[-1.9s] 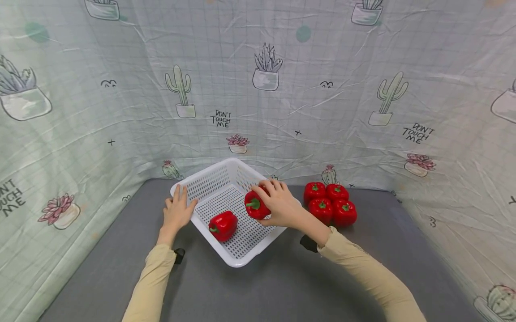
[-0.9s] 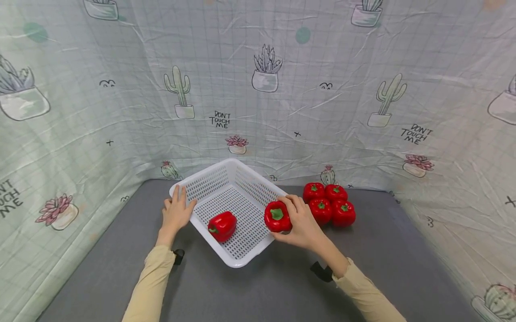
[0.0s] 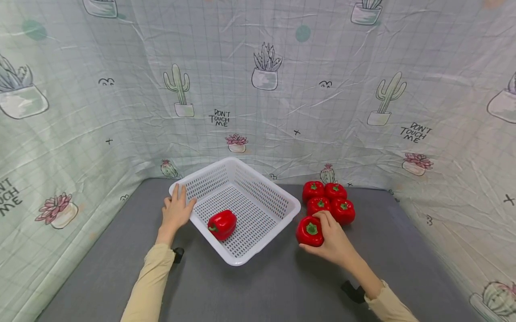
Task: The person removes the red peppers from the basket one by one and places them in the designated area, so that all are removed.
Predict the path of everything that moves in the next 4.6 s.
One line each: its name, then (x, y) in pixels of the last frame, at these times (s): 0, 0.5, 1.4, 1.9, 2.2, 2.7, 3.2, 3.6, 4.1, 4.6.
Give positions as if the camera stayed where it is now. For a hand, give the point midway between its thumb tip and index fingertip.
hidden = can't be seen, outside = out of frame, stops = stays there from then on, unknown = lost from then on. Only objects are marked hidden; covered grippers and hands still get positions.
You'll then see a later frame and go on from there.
red bell pepper: (310, 232) (318, 233) stops
right hand: (305, 233) (312, 233) (315, 233) (315, 232) (314, 233) (316, 233) (315, 234) (314, 234) (308, 223) (296, 211)

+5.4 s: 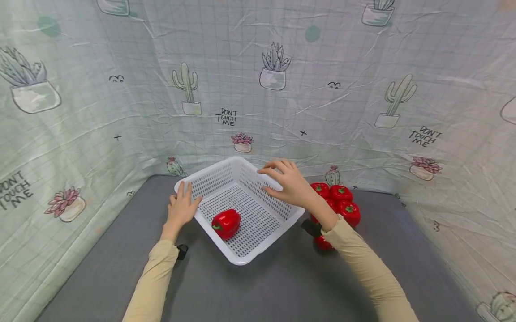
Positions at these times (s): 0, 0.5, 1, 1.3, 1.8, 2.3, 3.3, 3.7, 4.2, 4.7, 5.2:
right hand: (259, 181) (225, 176) (216, 200) (218, 211) (221, 224) (222, 228) (219, 229) (218, 228) (219, 228) (219, 223) (228, 225)

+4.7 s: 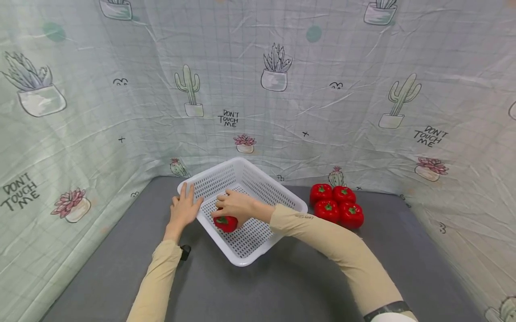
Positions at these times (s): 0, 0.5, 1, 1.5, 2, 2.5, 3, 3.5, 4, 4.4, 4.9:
red bell pepper: (226, 221) (234, 223) (249, 223) (262, 231) (285, 233) (314, 237) (339, 234) (358, 233) (360, 236) stops
right hand: (221, 224) (230, 226) (244, 226) (255, 235) (279, 233) (306, 237) (333, 233) (353, 232) (354, 237) stops

